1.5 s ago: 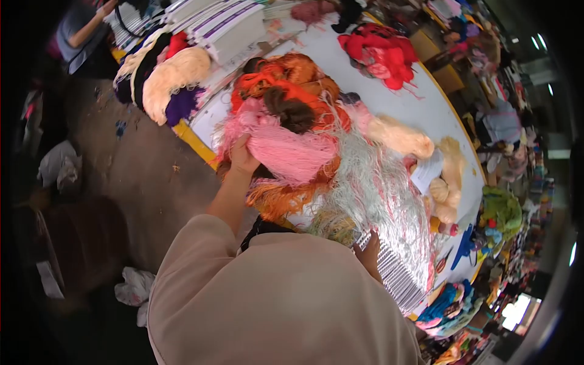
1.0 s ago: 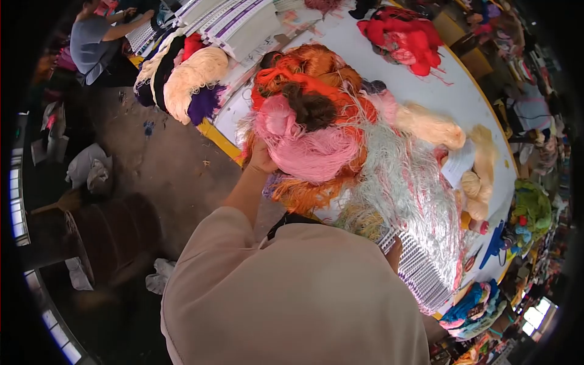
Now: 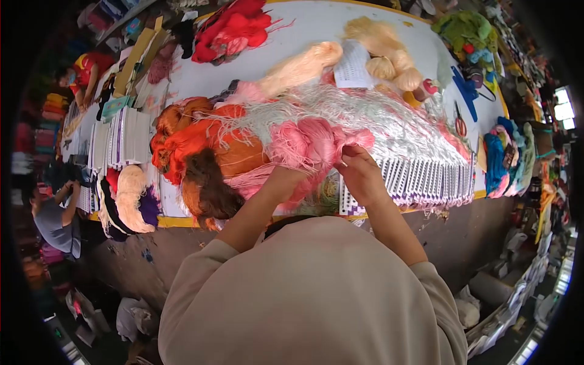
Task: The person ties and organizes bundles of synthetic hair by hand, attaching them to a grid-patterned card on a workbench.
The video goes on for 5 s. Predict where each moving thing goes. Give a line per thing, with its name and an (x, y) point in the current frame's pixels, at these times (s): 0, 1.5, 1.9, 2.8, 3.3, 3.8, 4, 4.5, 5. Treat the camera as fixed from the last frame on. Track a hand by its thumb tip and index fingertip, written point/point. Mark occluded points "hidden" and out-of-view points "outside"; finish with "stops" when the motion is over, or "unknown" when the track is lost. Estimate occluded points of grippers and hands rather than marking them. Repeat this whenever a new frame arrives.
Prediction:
large pink thread bundle: (312, 146) (436, 164) (460, 172) (513, 186) (481, 162) (484, 159) (477, 161) (478, 164) (477, 166)
brown thread bundle: (210, 184) (234, 204) (169, 120) (190, 127) stops
left hand: (321, 162)/(318, 141) (230, 203)/(217, 208) (190, 138)/(169, 129) (320, 140)/(308, 125) (383, 184)/(378, 169) (381, 206)/(374, 199) (358, 219)/(350, 217) (366, 205)/(358, 204) (370, 196)/(358, 189)
right hand: (349, 155)/(344, 144) (503, 164)/(487, 126) (516, 182)/(510, 153) (522, 180)/(525, 180) (483, 173)/(485, 170) (482, 151)/(482, 148) (484, 156)/(483, 153) (485, 159)/(487, 154) (511, 164)/(508, 166)

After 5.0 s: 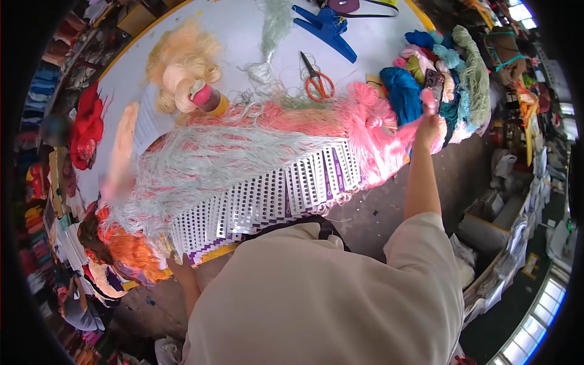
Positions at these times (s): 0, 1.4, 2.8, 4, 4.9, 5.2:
thin pink thread skein: (412, 126) (124, 261) (128, 267) (121, 277) (98, 292) (119, 283)
left hand: (184, 254)/(173, 252) (123, 262)/(124, 258) (112, 253)/(117, 252) (99, 278)/(107, 282) (114, 299)/(104, 279) (100, 276)/(103, 266)
right hand: (428, 110)/(425, 114) (125, 263)/(126, 260) (127, 267)/(128, 259) (136, 265)/(145, 267) (143, 270)/(128, 257) (133, 286)/(135, 285)

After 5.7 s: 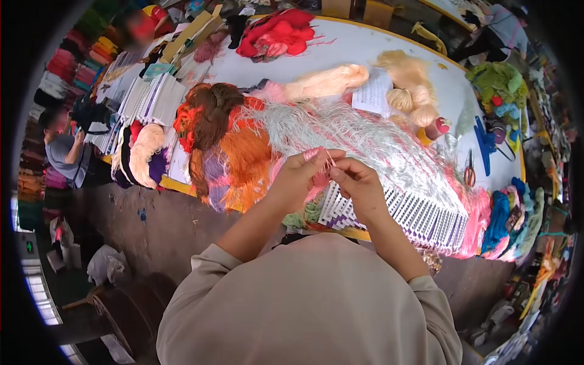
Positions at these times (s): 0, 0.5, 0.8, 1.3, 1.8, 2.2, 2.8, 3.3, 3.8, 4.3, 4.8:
thin pink thread skein: (318, 172) (304, 176) (308, 175) (323, 172) (330, 164) (330, 167) (333, 162) (332, 161) (333, 158) (273, 170) (235, 155)
left hand: (323, 151)/(341, 156) (307, 152)/(330, 158) (309, 150)/(333, 158) (325, 151)/(349, 157) (335, 152)/(351, 159) (328, 149)/(344, 152) (336, 155)/(351, 155) (337, 155)/(350, 152) (336, 154)/(345, 153) (204, 135)/(207, 137) (245, 145)/(249, 144)
right hand: (332, 172)/(329, 170) (332, 167)/(327, 171) (342, 163)/(337, 166) (335, 175)/(333, 175) (346, 168)/(342, 167) (357, 165)/(354, 164) (343, 167)/(342, 165) (346, 166)/(347, 166) (349, 165)/(343, 165) (457, 206)/(453, 209) (387, 206)/(385, 205)

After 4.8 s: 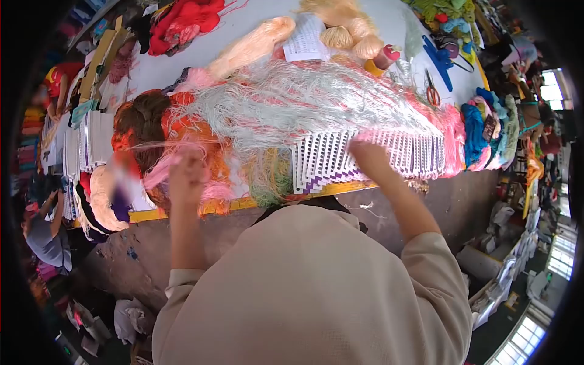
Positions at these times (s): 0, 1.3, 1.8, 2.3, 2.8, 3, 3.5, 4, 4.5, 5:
thin pink thread skein: (178, 169) (196, 181) (242, 171) (241, 167) (242, 168) (241, 169) (240, 166) (231, 159) (238, 149) (260, 134)
left hand: (184, 153)/(188, 149) (153, 187)/(158, 188) (296, 153)/(286, 148) (292, 148)/(291, 152) (291, 150)/(292, 149) (280, 150)/(282, 152) (288, 148)/(290, 148) (210, 143)/(213, 147) (235, 126)/(251, 123) (270, 126)/(284, 120)
right hand: (360, 155)/(357, 154) (461, 110)/(454, 108) (304, 143)/(305, 144) (302, 143)/(302, 141) (300, 146)/(302, 144) (302, 147)/(301, 144) (298, 149)/(296, 144) (295, 151)/(298, 142) (281, 136)/(281, 132) (283, 133)/(281, 134)

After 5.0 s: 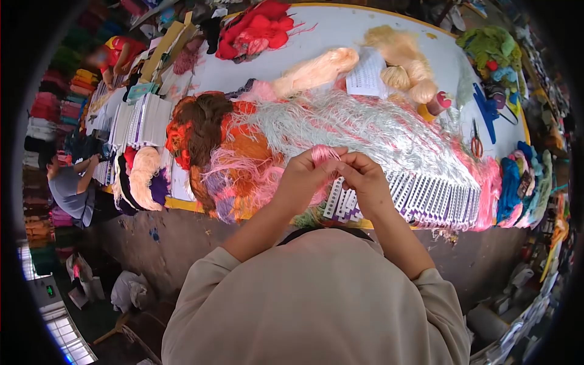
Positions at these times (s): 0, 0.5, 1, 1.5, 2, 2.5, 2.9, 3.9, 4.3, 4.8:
thin pink thread skein: (319, 161) (315, 163) (315, 162) (321, 159) (324, 158) (324, 159) (325, 160) (269, 173) (291, 176) (296, 172)
left hand: (330, 156)/(342, 153) (322, 154)/(336, 157) (318, 150)/(336, 153) (325, 151)/(340, 150) (325, 150)/(340, 147) (330, 153)/(342, 151) (330, 154)/(342, 152) (248, 166)/(250, 158) (347, 177)/(344, 181) (348, 175)/(346, 176)
right hand: (340, 164)/(338, 164) (348, 161)/(344, 161) (336, 166)/(334, 166) (335, 160)/(332, 158) (336, 161)/(334, 162) (348, 158)/(343, 156) (349, 157)/(343, 159) (453, 179)/(453, 173) (356, 173)/(356, 173) (357, 172)/(358, 172)

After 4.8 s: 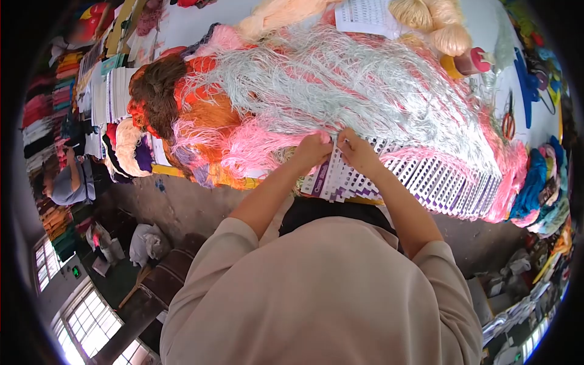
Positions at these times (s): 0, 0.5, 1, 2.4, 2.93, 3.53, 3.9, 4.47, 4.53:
thin pink thread skein: (259, 146) (257, 146) (259, 145) (250, 167) (238, 201) (236, 213) (234, 216) (233, 204) (233, 205)
left hand: (330, 146)/(327, 148) (310, 137)/(312, 142) (328, 153)/(330, 152) (257, 155)/(295, 138) (226, 181)/(268, 175) (221, 198)/(258, 190) (233, 208)/(275, 199) (240, 205)/(266, 197) (242, 198)/(267, 198)
right hand: (341, 145)/(343, 144) (339, 147)/(340, 145) (332, 152)/(336, 142) (289, 173)/(290, 162) (276, 199)/(274, 196) (267, 216)/(265, 211) (254, 222)/(255, 212) (268, 215)/(267, 208) (267, 221)/(265, 214)

